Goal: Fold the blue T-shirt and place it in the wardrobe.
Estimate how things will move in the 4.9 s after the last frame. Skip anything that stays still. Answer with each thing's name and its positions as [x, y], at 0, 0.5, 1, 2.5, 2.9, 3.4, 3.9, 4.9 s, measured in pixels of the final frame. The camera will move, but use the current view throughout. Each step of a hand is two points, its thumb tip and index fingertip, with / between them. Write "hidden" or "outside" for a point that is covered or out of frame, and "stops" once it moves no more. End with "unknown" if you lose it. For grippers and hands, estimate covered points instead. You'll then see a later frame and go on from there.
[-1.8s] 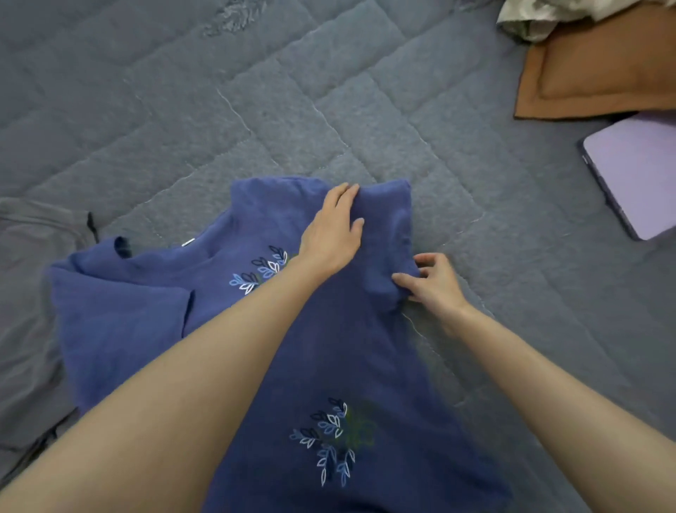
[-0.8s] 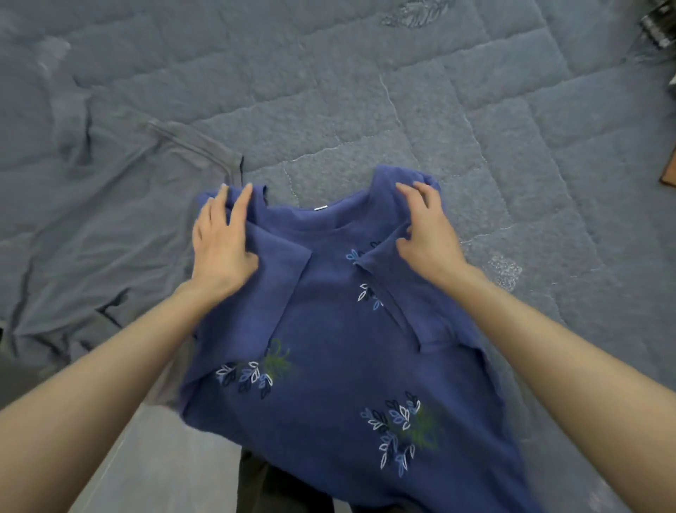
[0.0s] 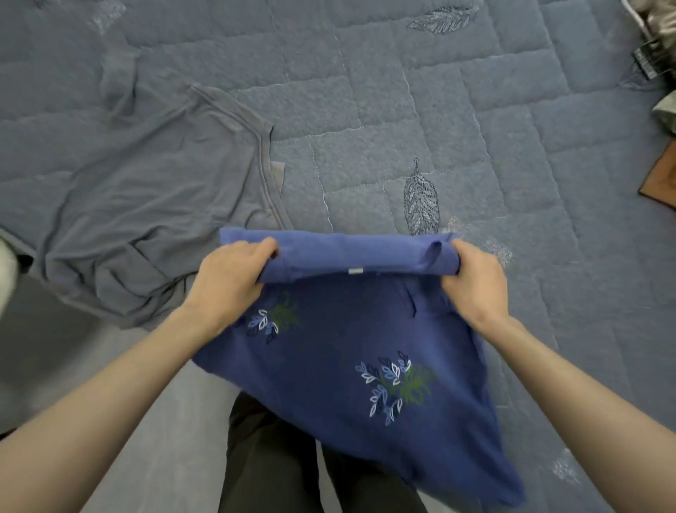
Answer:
blue T-shirt: [354, 328] [356, 366] [352, 363] [357, 284] [362, 281] [381, 289] [398, 282] [543, 304]
left hand: [248, 278]/[261, 259] [280, 333]/[270, 331] [262, 285]/[261, 271] [279, 361]/[287, 346] [362, 254]/[367, 226] [427, 234]/[413, 241] [444, 239]/[461, 190] [428, 305]/[460, 302]
right hand: [453, 270]/[450, 268] [439, 353]/[431, 346] [419, 298]/[421, 293] [469, 338]/[473, 327] [426, 319]/[424, 334] [428, 313]/[425, 313] [489, 308]/[508, 281] [592, 412]/[577, 384]

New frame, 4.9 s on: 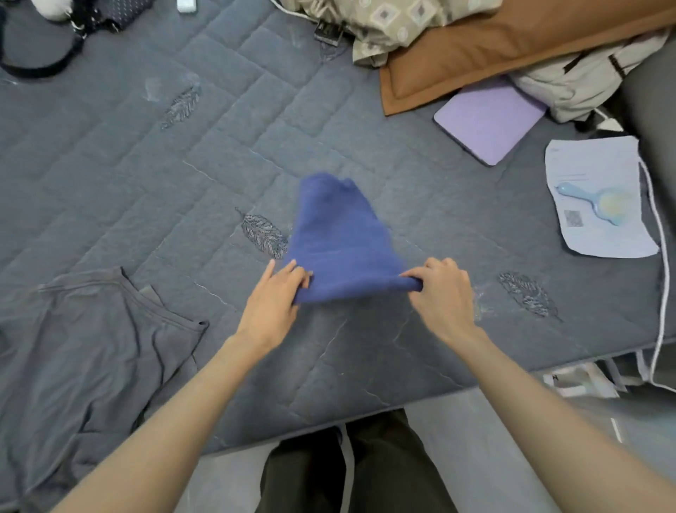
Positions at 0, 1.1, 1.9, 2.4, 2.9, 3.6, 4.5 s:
blue T-shirt: [343, 249] [344, 249] [278, 357] outside hidden hidden hidden
left hand: [285, 304]/[303, 285] [319, 230]/[295, 231] [207, 383]/[211, 385] outside unknown
right hand: [412, 283]/[399, 273] [367, 232]/[381, 232] [281, 306]/[287, 299] outside unknown

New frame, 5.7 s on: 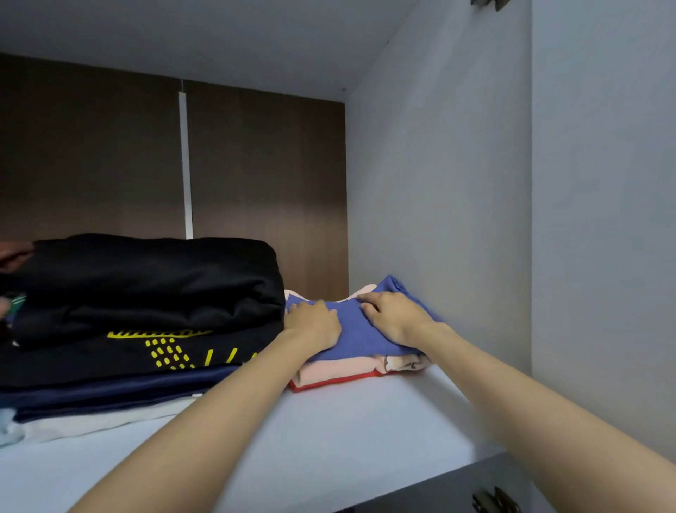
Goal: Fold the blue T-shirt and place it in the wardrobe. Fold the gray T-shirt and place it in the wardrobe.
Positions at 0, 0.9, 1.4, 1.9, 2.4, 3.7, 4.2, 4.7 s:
blue T-shirt: [357, 328] [371, 345] [371, 345] [371, 345] hidden hidden hidden hidden
left hand: [332, 307]/[318, 304] [347, 371]/[334, 315] unknown
right hand: [366, 300]/[356, 299] [442, 353]/[403, 322] unknown

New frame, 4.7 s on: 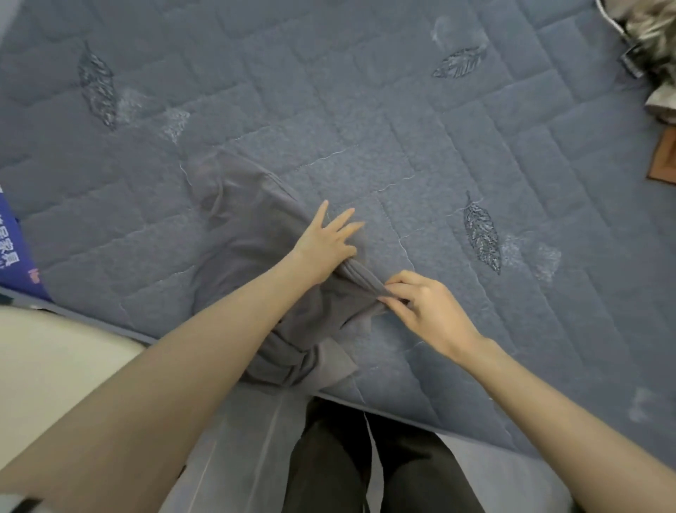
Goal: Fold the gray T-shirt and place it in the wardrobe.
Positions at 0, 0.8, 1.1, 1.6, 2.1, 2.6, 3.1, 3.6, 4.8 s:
gray T-shirt: [280, 264] [300, 331] [366, 328] [380, 339] [300, 284] outside [205, 122] [286, 232] [290, 218]
left hand: [331, 256]/[352, 247] [225, 399]/[233, 365] [328, 483]/[324, 440] outside/[298, 460] [58, 337]/[63, 322] unknown
right hand: [383, 297]/[379, 298] [423, 322]/[409, 326] [530, 262]/[520, 298] [515, 353]/[514, 333] [377, 150]/[365, 153] unknown

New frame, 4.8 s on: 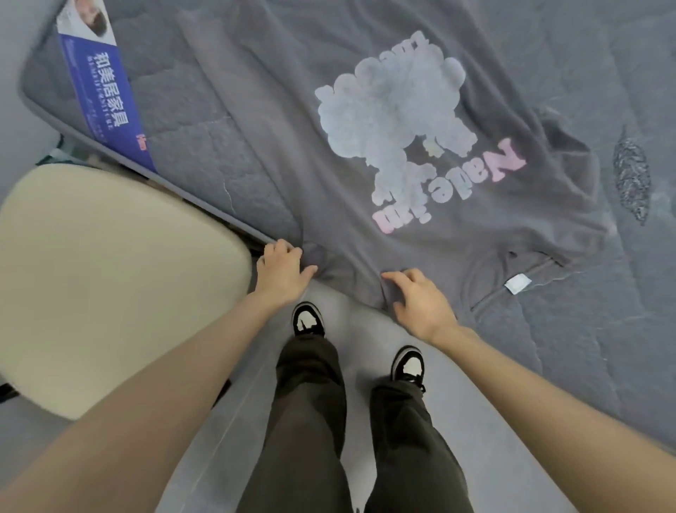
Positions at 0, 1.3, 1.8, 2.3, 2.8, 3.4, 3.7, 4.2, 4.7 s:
gray T-shirt: [401, 132] [396, 136] [397, 135] [393, 127] [389, 129] stops
left hand: [314, 262]/[296, 255] [279, 243]/[303, 246] [259, 259]/[250, 263] [315, 182]/[328, 181] [326, 204]/[318, 215] [325, 213]/[319, 209] [342, 223]/[348, 203] [442, 214]/[453, 196] [552, 141]/[544, 118]
right hand: [399, 302]/[384, 273] [277, 327]/[308, 313] [339, 325]/[322, 324] [429, 254]/[421, 246] [423, 277]/[417, 287] [411, 279]/[415, 299] [430, 296]/[441, 301] [536, 279]/[541, 275] [614, 215]/[613, 211]

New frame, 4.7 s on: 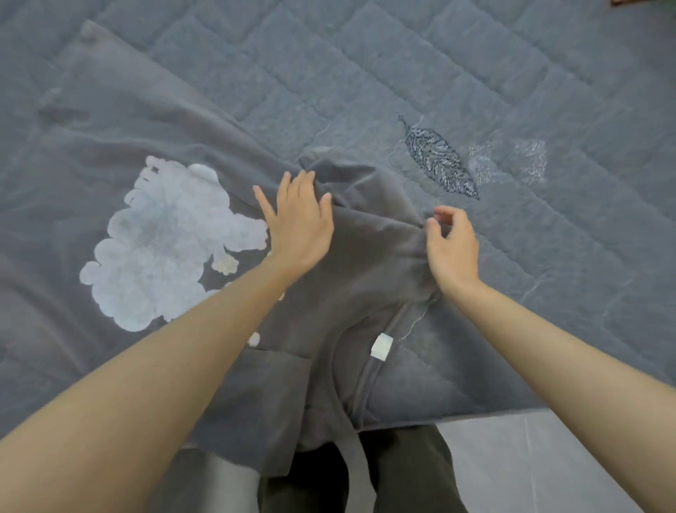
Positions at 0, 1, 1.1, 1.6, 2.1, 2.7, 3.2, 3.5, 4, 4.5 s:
gray T-shirt: [190, 249] [197, 234] [197, 233] [203, 224] [201, 227] [202, 226] [201, 222] [179, 240] [183, 246] [187, 260]
left hand: [322, 192]/[308, 169] [351, 114]/[332, 116] [369, 118]/[342, 126] [330, 80]/[338, 70] [378, 95]/[370, 111] [365, 96]/[356, 104] [303, 106]/[309, 97] [239, 193]/[253, 191] [286, 277]/[287, 251] [373, 398]/[289, 363]
right hand: [432, 220]/[434, 210] [406, 175]/[427, 156] [409, 180]/[433, 168] [446, 126]/[482, 91] [429, 118]/[431, 124] [436, 106]/[433, 132] [406, 100]/[401, 91] [333, 242]/[323, 236] [371, 252]/[360, 220] [382, 257]/[412, 237]

